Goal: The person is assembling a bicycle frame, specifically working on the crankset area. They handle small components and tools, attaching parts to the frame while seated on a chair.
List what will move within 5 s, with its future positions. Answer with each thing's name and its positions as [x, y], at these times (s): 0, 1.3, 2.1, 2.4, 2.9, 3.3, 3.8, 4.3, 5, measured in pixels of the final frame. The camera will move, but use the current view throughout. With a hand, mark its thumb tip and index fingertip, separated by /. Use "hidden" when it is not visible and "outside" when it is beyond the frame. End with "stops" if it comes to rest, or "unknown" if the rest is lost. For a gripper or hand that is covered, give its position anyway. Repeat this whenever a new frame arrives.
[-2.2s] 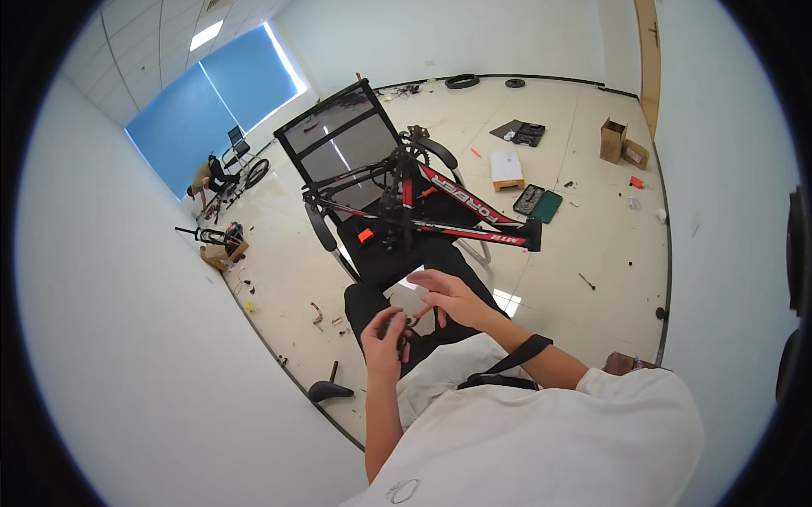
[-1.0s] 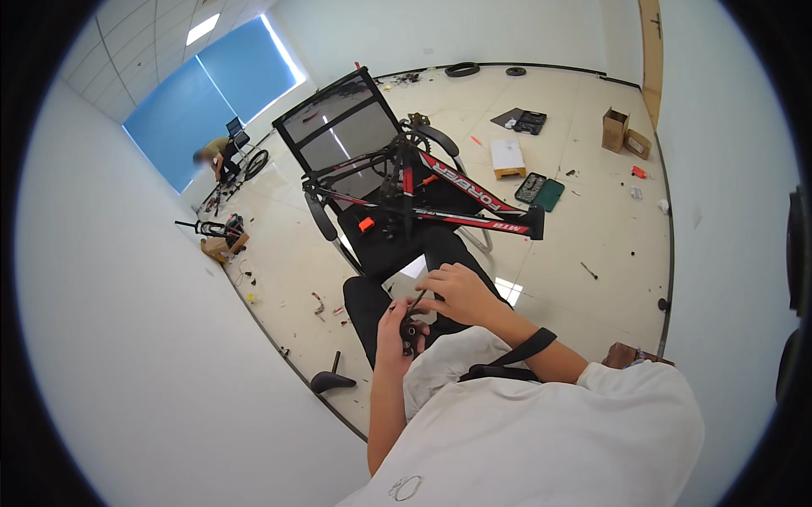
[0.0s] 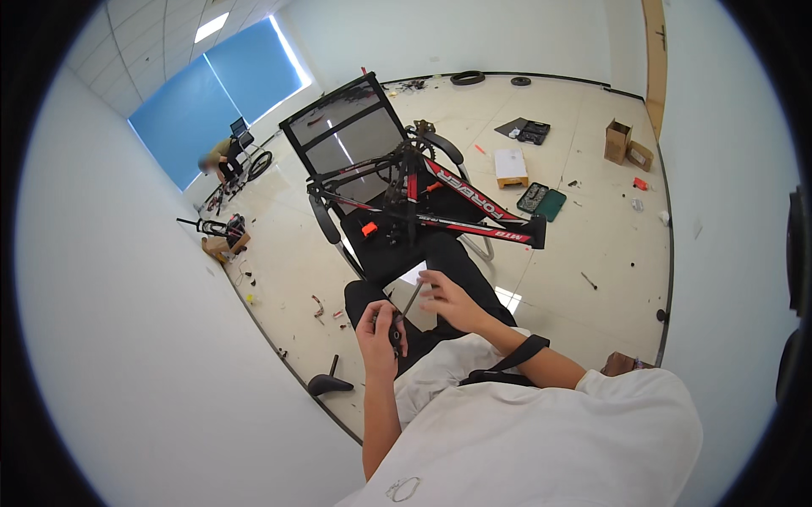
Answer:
black brake caliper: [396, 333] hidden [435, 338] [438, 339] [443, 338] [439, 336] [434, 333] [390, 336] hidden
L-shaped hex key: [414, 297] [419, 329] [465, 302] [468, 301] [469, 307] hidden hidden hidden hidden
left hand: [386, 305]/[394, 309] [441, 332]/[438, 332] [425, 326]/[449, 317] [434, 327]/[455, 321] [446, 329]/[456, 324] [433, 320]/[448, 324] [432, 317]/[443, 319] [381, 311]/[389, 310] [407, 311]/[418, 308]
right hand: [424, 301]/[418, 276] [395, 375]/[419, 366] [459, 253]/[479, 272] [459, 251]/[477, 269] [453, 256]/[475, 274] [416, 336]/[440, 341] [412, 398]/[429, 388] [415, 366]/[421, 362] [409, 355]/[405, 351]

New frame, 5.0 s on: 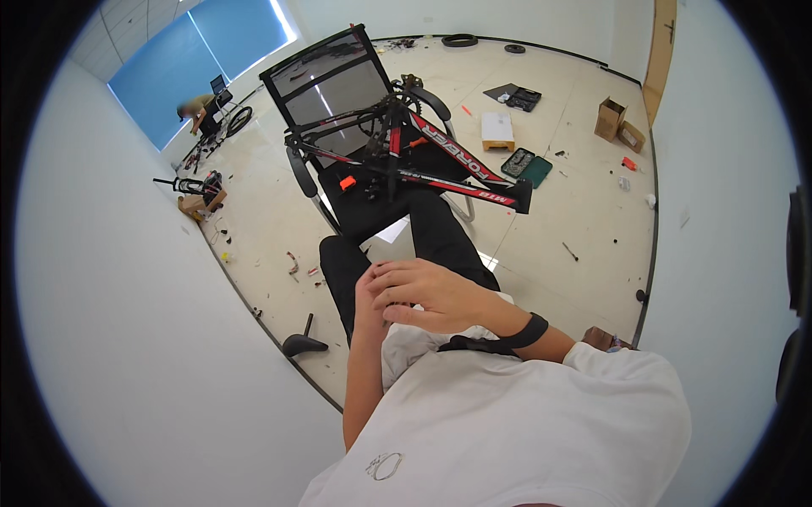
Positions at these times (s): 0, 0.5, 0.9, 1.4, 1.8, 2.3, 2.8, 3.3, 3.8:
black brake caliper: hidden hidden [410, 318] [420, 317] [421, 316] [432, 286] [481, 284] [481, 287] [381, 255]
L-shaped hex key: hidden [391, 302] [457, 291] hidden hidden hidden hidden hidden [397, 243]
left hand: [386, 269]/[398, 266] [403, 276]/[413, 282] [425, 296]/[434, 302] [433, 296]/[438, 303] [434, 296]/[438, 303] [452, 282]/[451, 287] [486, 294]/[479, 283] [481, 295]/[480, 284] [391, 234]/[397, 235]
right hand: [388, 318]/[383, 313] [393, 315]/[388, 299] [425, 234]/[414, 229] [412, 277]/[408, 284] [425, 251]/[413, 265] [454, 232]/[426, 243] [408, 295]/[403, 296] [407, 313]/[411, 311] [415, 296]/[429, 297]

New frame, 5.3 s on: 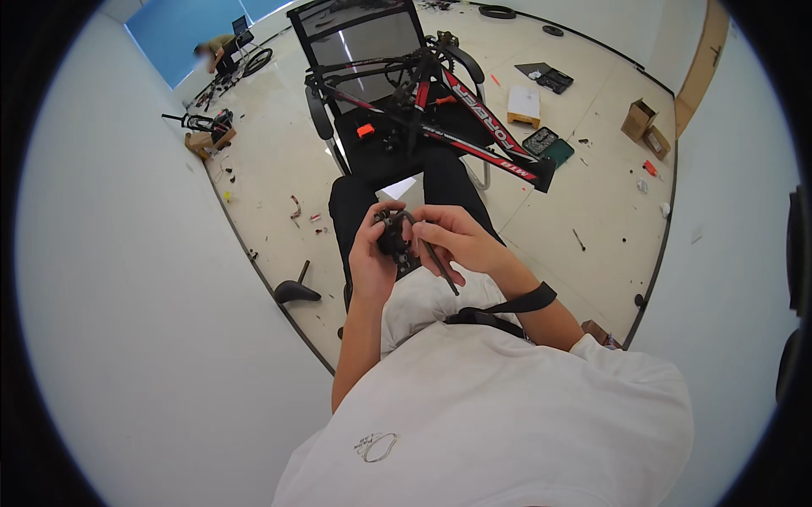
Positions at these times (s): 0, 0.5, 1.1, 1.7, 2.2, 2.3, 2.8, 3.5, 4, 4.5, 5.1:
black brake caliper: [393, 237] [393, 236] [378, 225] [403, 246] [391, 233] [409, 243] [397, 260] [426, 247] [437, 253] [433, 255] [430, 253]
L-shaped hex key: [433, 255] [431, 251] [432, 245] [434, 222] [438, 227] [439, 228] [424, 220] [453, 228] hidden hidden [462, 237]
left hand: [378, 221]/[400, 204] [385, 217]/[397, 204] [391, 212]/[387, 207] [412, 228]/[419, 232] [406, 224]/[408, 227] [424, 230]/[425, 235] [408, 229]/[412, 241] [440, 233]/[435, 243] [446, 241]/[438, 252] [441, 242]/[436, 253] [442, 240]/[443, 259]
right hand: [421, 225]/[414, 242] [420, 221]/[412, 237] [421, 216]/[409, 238] [447, 198]/[427, 189] [417, 248]/[390, 225] [438, 206]/[421, 186] [416, 239]/[427, 212] [453, 181]/[450, 192] [458, 182]/[461, 209] [451, 186]/[454, 211] [468, 163]/[479, 197]

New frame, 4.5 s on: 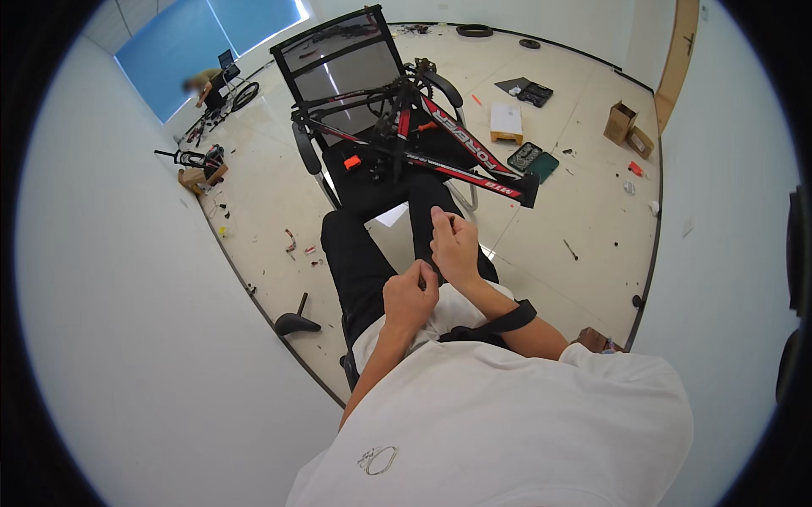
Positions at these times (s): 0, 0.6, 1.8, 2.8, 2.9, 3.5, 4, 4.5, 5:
black brake caliper: [422, 280] [418, 278] [400, 297] [370, 299] [370, 304] [351, 267] [367, 253] [359, 260] [346, 273]
L-shaped hex key: hidden [447, 261] [433, 269] [436, 266] [440, 268] [409, 260] [416, 290] [419, 292] [421, 295]
left hand: [429, 267]/[425, 278] [429, 265]/[432, 283] [401, 255]/[416, 266] [393, 270]/[396, 289] [393, 272]/[396, 291] [342, 236]/[356, 245] [355, 226]/[358, 231] [364, 236]/[364, 246] [319, 231]/[345, 244]
right hand: [433, 213]/[438, 236] [447, 189]/[460, 220] [412, 271]/[441, 259] [389, 296]/[413, 293] [387, 295]/[411, 295] [401, 253]/[416, 267] [394, 261]/[405, 280] [388, 275]/[393, 290] [399, 264]/[409, 271]

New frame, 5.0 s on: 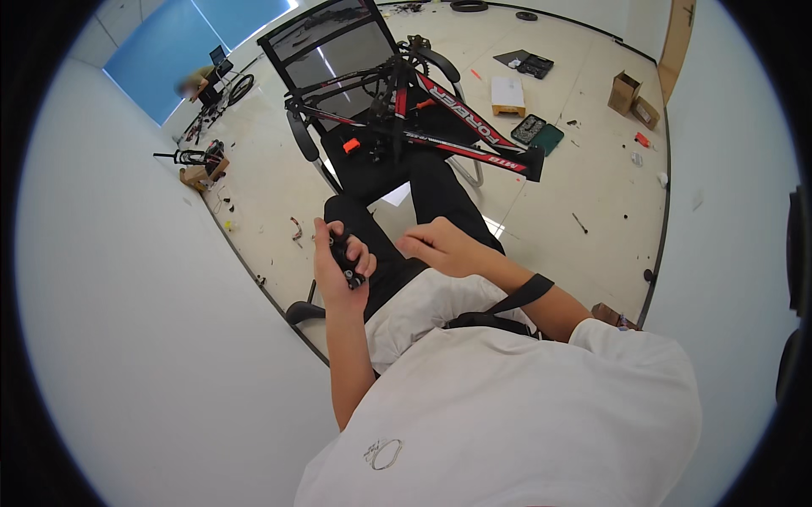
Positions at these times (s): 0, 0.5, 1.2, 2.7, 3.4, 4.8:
black brake caliper: [346, 261] [371, 253] [362, 258] [383, 248] [356, 247] [401, 264]
L-shaped hex key: [424, 279] [427, 282] [428, 284] [443, 285] [420, 282] [398, 213]
left hand: [316, 221]/[343, 231] [332, 232]/[354, 232] [351, 244]/[355, 241] [400, 259]/[382, 229] [378, 252]/[354, 228] [405, 243]/[408, 242]
right hand: [400, 249]/[411, 254] [394, 259]/[411, 267] [393, 262]/[414, 270] [411, 250]/[429, 263] [408, 272]/[409, 303] [408, 264]/[395, 223]

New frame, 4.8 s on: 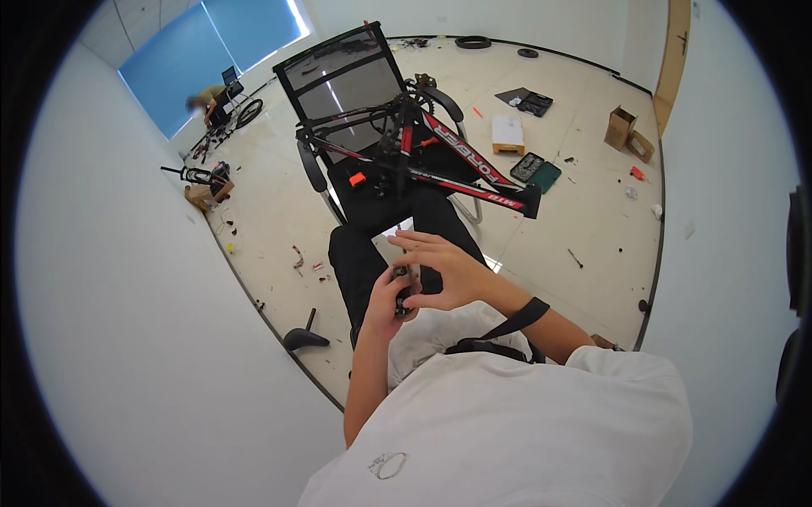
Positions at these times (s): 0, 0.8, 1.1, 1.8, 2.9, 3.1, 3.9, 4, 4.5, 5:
black brake caliper: [403, 294] [414, 296] [412, 293] [435, 300] [432, 288] [433, 291] [436, 292] [435, 290] [436, 290] [437, 300]
L-shaped hex key: [403, 246] [424, 260] [446, 266] [449, 246] [444, 247] [442, 245] [454, 252] stops
left hand: [408, 275]/[411, 274] [418, 277]/[418, 255] [423, 279]/[419, 272] [440, 295]/[443, 276] [446, 283]/[438, 272] [437, 284]/[439, 276] [441, 287]/[440, 280] [445, 289]/[441, 280] [448, 284]/[444, 278] [443, 278]/[445, 280]
right hand: [411, 294]/[400, 255] [415, 255]/[406, 266] [438, 223]/[420, 237] [446, 210]/[437, 224] [444, 216]/[435, 232] [442, 216]/[434, 235] [454, 218]/[442, 233] [455, 218]/[442, 232] [461, 219]/[450, 235] [447, 223]/[442, 243]

